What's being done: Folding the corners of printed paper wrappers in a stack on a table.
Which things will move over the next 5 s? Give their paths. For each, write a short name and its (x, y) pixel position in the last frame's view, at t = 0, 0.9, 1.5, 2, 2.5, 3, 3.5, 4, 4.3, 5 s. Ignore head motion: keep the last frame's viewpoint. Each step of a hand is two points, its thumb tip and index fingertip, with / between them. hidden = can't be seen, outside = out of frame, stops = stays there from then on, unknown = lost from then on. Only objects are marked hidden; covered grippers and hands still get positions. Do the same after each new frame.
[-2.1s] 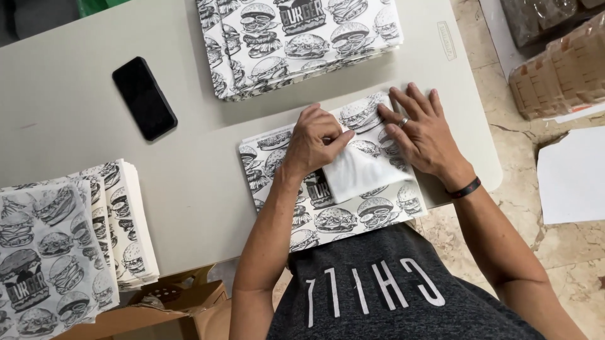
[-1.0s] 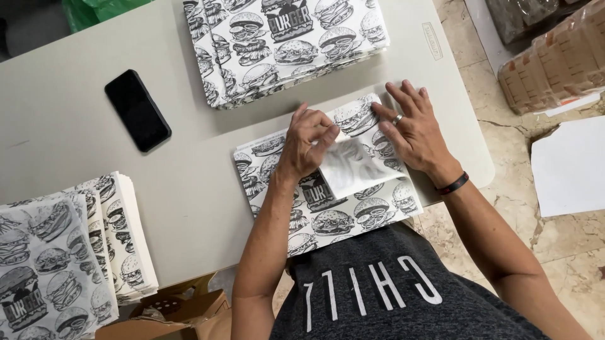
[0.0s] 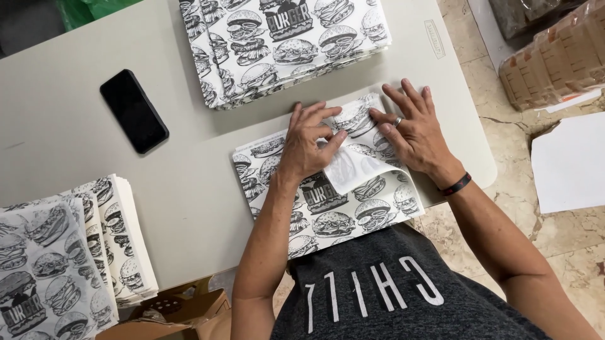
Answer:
left hand: (346, 132)/(333, 147) (336, 126)/(337, 139) (313, 119)/(332, 136) (339, 130)/(321, 146) (343, 135)/(338, 106) (325, 122)/(329, 142) (341, 133)/(325, 145) (332, 123)/(327, 146) (339, 133)/(323, 145) (336, 127)/(326, 149)
right hand: (379, 127)/(368, 111) (377, 142)/(378, 140) (392, 133)/(380, 128) (376, 130)/(371, 105) (375, 132)/(364, 110) (388, 122)/(376, 98) (377, 131)/(364, 110) (390, 122)/(373, 105) (384, 129)/(368, 111) (387, 123)/(371, 105)

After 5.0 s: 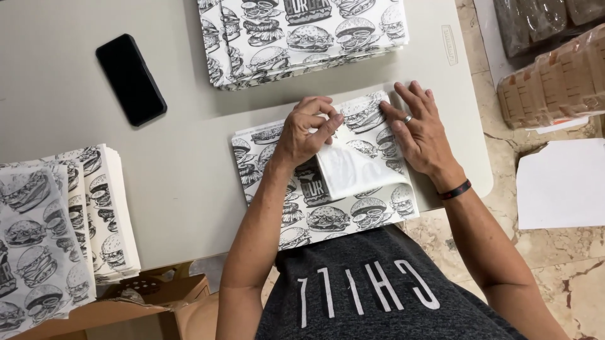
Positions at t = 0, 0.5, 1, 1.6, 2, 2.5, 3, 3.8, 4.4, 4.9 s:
left hand: (344, 121)/(331, 143) (345, 128)/(326, 138) (344, 117)/(332, 139) (346, 122)/(332, 129) (347, 121)/(330, 139) (347, 123)/(334, 127) (346, 119)/(334, 137) (351, 121)/(329, 139) (334, 109)/(328, 134) (345, 119)/(327, 135)
right hand: (395, 123)/(381, 104) (388, 130)/(370, 109) (395, 121)/(381, 103) (407, 120)/(389, 96) (392, 124)/(376, 108) (407, 119)/(389, 99) (394, 124)/(377, 107) (393, 125)/(377, 108) (396, 120)/(382, 102) (398, 124)/(380, 99)

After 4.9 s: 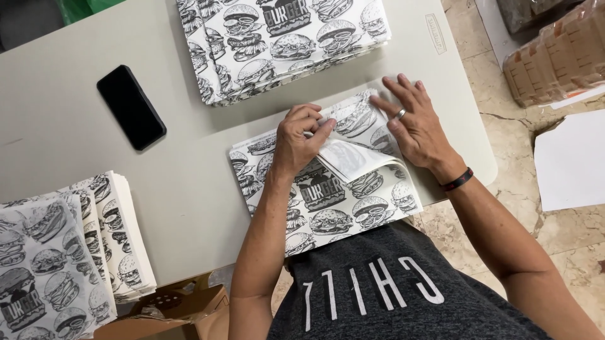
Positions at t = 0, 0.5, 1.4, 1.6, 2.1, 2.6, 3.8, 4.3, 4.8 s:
stack of burger-print paper wrappers: (325, 173) (325, 172) (324, 175) (325, 174) (324, 174) (325, 175) (291, 200) (335, 173) (333, 172)
left hand: (334, 122)/(319, 140) (335, 122)/(319, 140) (335, 126)/(332, 120) (338, 127)/(340, 113) (344, 133)/(352, 121) (337, 134)/(335, 137) (287, 170)/(283, 167) (351, 137)/(356, 132) (356, 145)/(356, 141)
right hand: (387, 121)/(368, 98) (383, 120)/(368, 103) (375, 128)/(376, 131) (371, 125)/(377, 131) (360, 131)/(381, 136) (376, 119)/(377, 121) (302, 150)/(309, 145) (375, 120)/(389, 128) (372, 125)/(395, 133)

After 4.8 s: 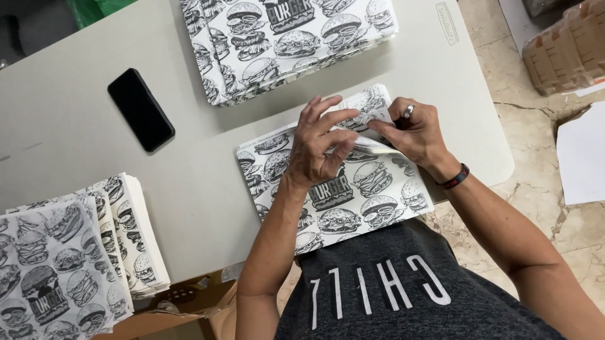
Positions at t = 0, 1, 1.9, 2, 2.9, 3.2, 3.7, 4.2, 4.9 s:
left hand: (356, 144)/(357, 139) (325, 125)/(340, 106) (344, 141)/(334, 141) (344, 140)/(335, 139) (345, 133)/(323, 145) (345, 134)/(324, 146) (338, 128)/(334, 145) (345, 130)/(328, 143) (341, 127)/(334, 145)
right hand: (373, 122)/(398, 130) (377, 157)/(359, 145) (383, 123)/(373, 98) (380, 130)/(366, 106) (383, 130)/(368, 110) (381, 132)/(367, 107) (390, 123)/(375, 97) (395, 130)/(372, 103) (389, 118)/(375, 103)

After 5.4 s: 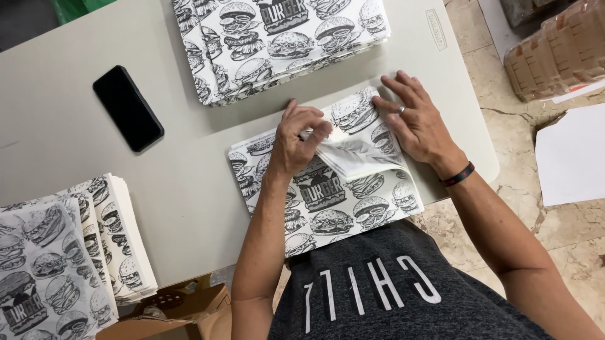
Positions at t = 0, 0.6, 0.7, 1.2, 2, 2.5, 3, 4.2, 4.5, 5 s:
right hand: (388, 117)/(371, 99) (389, 124)/(368, 106) (395, 116)/(376, 93) (381, 123)/(367, 110) (380, 122)/(367, 110) (379, 118)/(371, 97) (379, 128)/(364, 109) (385, 116)/(369, 101) (379, 120)/(364, 106) (387, 112)/(371, 102)

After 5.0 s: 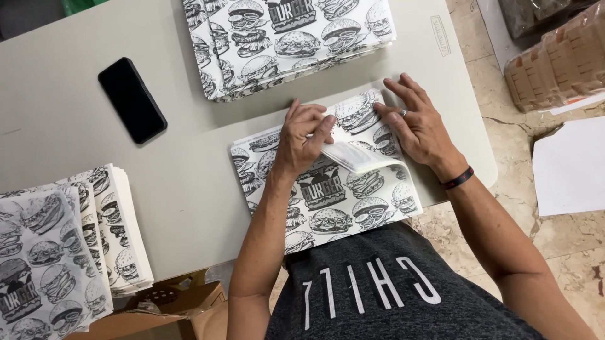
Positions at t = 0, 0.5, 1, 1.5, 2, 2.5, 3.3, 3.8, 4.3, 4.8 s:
left hand: (336, 122)/(330, 144) (341, 127)/(329, 132) (341, 127)/(325, 142) (341, 122)/(331, 143) (341, 122)/(328, 142) (342, 122)/(331, 144) (338, 122)/(328, 144) (342, 126)/(324, 143) (340, 126)/(325, 141) (343, 132)/(347, 120)
right hand: (390, 115)/(374, 104) (390, 121)/(370, 109) (382, 124)/(368, 111) (387, 118)/(373, 107) (381, 128)/(364, 115) (385, 118)/(370, 106) (385, 119)/(371, 106) (396, 116)/(376, 102) (374, 129)/(378, 134) (369, 128)/(385, 134)

